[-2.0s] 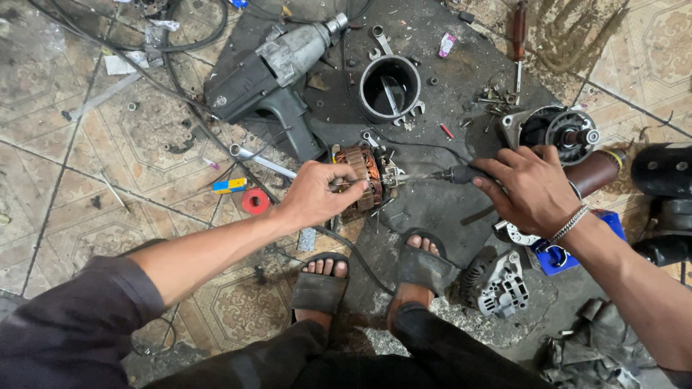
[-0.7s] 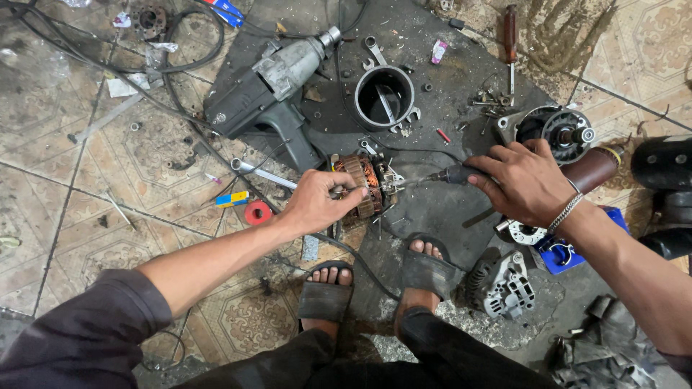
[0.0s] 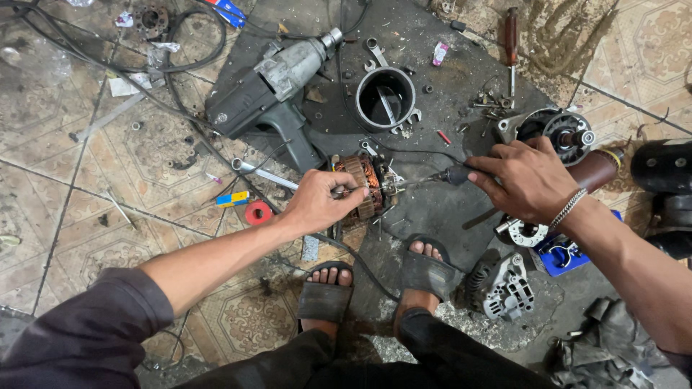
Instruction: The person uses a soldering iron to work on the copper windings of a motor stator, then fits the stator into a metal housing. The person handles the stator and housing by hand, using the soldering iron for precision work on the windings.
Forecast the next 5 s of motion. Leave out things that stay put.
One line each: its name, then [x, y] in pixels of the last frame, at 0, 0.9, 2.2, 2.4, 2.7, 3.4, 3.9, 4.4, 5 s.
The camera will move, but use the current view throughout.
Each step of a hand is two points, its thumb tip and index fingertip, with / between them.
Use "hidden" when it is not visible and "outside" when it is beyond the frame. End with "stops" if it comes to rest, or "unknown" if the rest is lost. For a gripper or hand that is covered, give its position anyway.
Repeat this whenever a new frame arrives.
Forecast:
left hand: [364, 194]/[357, 198] [364, 193]/[357, 199] [363, 175]/[355, 180] [354, 169]/[346, 176] [357, 164]/[351, 168] [363, 171]/[355, 177] [363, 175]/[353, 180] stops
right hand: [476, 180]/[472, 161] [474, 180]/[471, 162] [472, 169]/[474, 156] [471, 164]/[474, 154] [472, 164]/[474, 155] [473, 166]/[476, 157] [469, 175]/[472, 172] stops

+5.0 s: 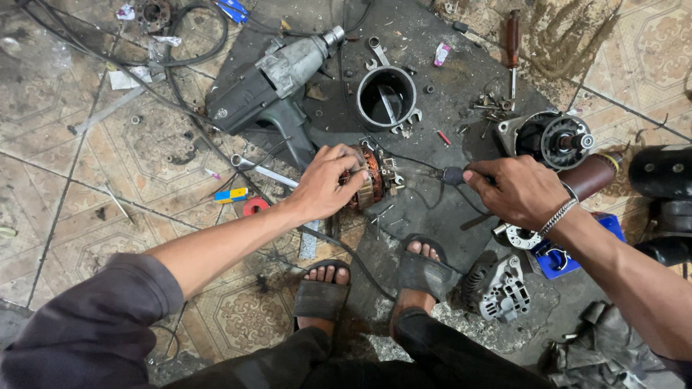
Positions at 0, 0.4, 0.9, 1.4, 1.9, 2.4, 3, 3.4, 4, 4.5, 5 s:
soldering iron: [455, 175] [455, 175] [451, 179] [451, 180] [452, 182] [451, 180] [452, 178] [452, 180] [450, 180] [451, 180] [464, 158]
left hand: [365, 177]/[355, 175] [364, 177]/[355, 175] [366, 181]/[357, 183] [365, 177]/[358, 175] [365, 180]/[355, 183] [367, 179]/[357, 178] [367, 180]/[356, 179] [368, 181]/[356, 181] [370, 181]/[359, 183] [373, 180]/[360, 180] [342, 155]/[337, 162]
right hand: [469, 177]/[472, 174] [467, 178]/[471, 175] [462, 183]/[469, 182] [467, 183]/[471, 183] [467, 185]/[471, 184] [466, 182]/[476, 187] [465, 181]/[474, 181] [464, 184]/[472, 182] [464, 183]/[469, 179] [465, 183]/[470, 180] [483, 161]/[486, 158]

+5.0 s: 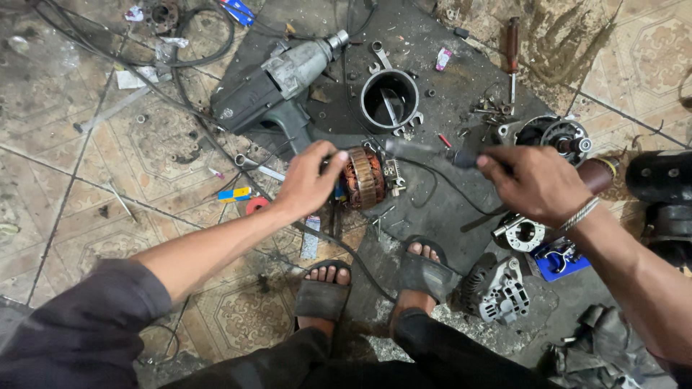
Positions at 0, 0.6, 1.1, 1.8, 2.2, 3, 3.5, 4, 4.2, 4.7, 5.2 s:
soldering iron: [465, 159] [406, 88] stops
silver vented metal housing: [496, 290] [496, 290] [496, 290] [496, 290] [496, 290] [485, 285] [484, 276] [488, 273] [480, 255] [387, 229] [372, 205]
left hand: [344, 156]/[340, 163] [299, 165]/[292, 171] [321, 176]/[313, 167] [341, 179]/[332, 169] [335, 223]/[330, 219] [388, 267]/[382, 259] [415, 257]/[409, 252] [412, 244]/[406, 236] [442, 238]/[438, 220] [405, 228]/[399, 219] [381, 201]/[377, 196]
right hand: [484, 163]/[486, 161] [417, 102]/[429, 94] [416, 101]/[430, 87] [458, 125]/[469, 112] [496, 200]/[508, 207] [453, 283]/[490, 279] [439, 281]/[508, 272] [448, 287]/[510, 265] [448, 283]/[520, 246] [458, 312]/[496, 296] [465, 298]/[482, 298]

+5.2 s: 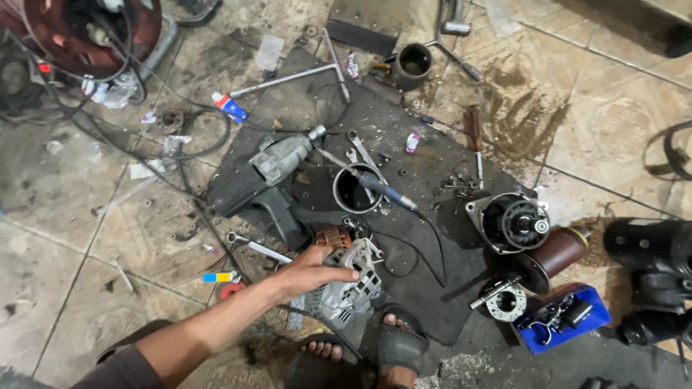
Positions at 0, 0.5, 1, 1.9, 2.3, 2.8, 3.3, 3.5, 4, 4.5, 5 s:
copper-wound stator: [333, 238] [333, 238] [333, 238] [342, 248] [341, 258] [300, 289] [274, 354] [271, 370] [268, 347] [309, 323] [331, 337]
silver vented metal housing: [349, 281] [308, 290] [366, 387] [392, 308] [405, 312] [398, 320] [399, 338] [396, 343] [386, 364] stops
left hand: [357, 278]/[357, 269] [334, 291]/[317, 259] [343, 343]/[365, 296] [347, 244]/[330, 235] [358, 250]/[354, 233] [314, 271]/[312, 270] [285, 388]/[281, 347] outside/[270, 357] [279, 360]/[271, 350] [321, 316]/[322, 314] [344, 335]/[343, 323]
right hand: [460, 366]/[481, 364] [483, 338]/[494, 338] outside [410, 302]/[412, 289] [422, 307]/[431, 299] [402, 313]/[423, 305] [403, 317]/[427, 312] [410, 297]/[453, 289] [388, 292]/[393, 282] [364, 297]/[372, 289] [374, 297]/[380, 289]

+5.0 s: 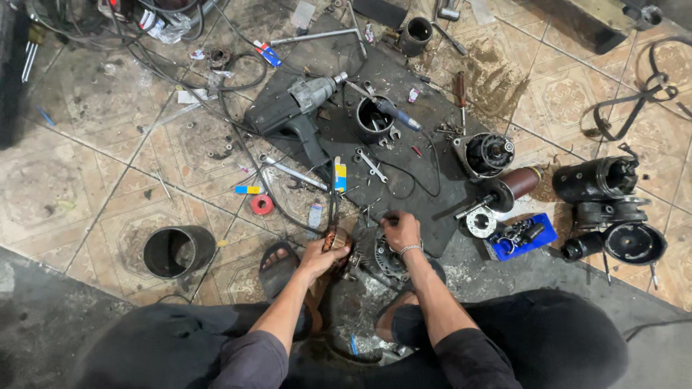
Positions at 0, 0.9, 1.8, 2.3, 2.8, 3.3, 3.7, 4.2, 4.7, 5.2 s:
right hand: [379, 214]/[383, 211] [345, 187]/[344, 176] [359, 173]/[361, 164] [377, 191]/[383, 188] [364, 175]/[366, 165] [364, 178]/[371, 168] [395, 155]/[390, 148] [370, 151]/[383, 156] [410, 151]/[402, 154] [401, 171]/[386, 171]

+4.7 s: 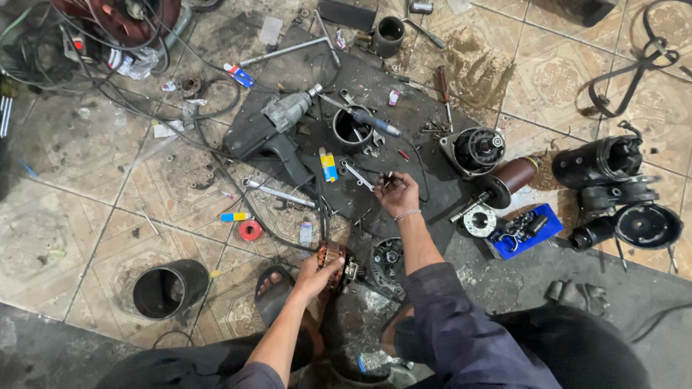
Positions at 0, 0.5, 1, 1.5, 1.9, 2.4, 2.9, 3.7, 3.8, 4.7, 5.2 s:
copper-wound stator: [334, 263] [336, 262] [341, 261] [356, 257] [355, 261] [360, 256] [351, 250] [370, 230] [371, 230] [365, 226] [361, 229]
left hand: [347, 255]/[346, 254] [351, 250]/[347, 247] [355, 245]/[349, 253] [370, 252]/[368, 247] [367, 258]/[364, 255] [375, 255]/[369, 245] [354, 232]/[348, 239] [374, 231]/[364, 221] [375, 232]/[365, 221] [362, 204]/[361, 207] [354, 197]/[355, 213]
right hand: [394, 159]/[386, 162] [387, 180]/[373, 182] [402, 205]/[402, 209] [385, 257]/[386, 256] [390, 252]/[396, 251] [393, 253]/[399, 244] [398, 233]/[400, 229] [405, 224]/[404, 220] [406, 225]/[402, 220] [400, 221]/[401, 223] [395, 221]/[400, 229]

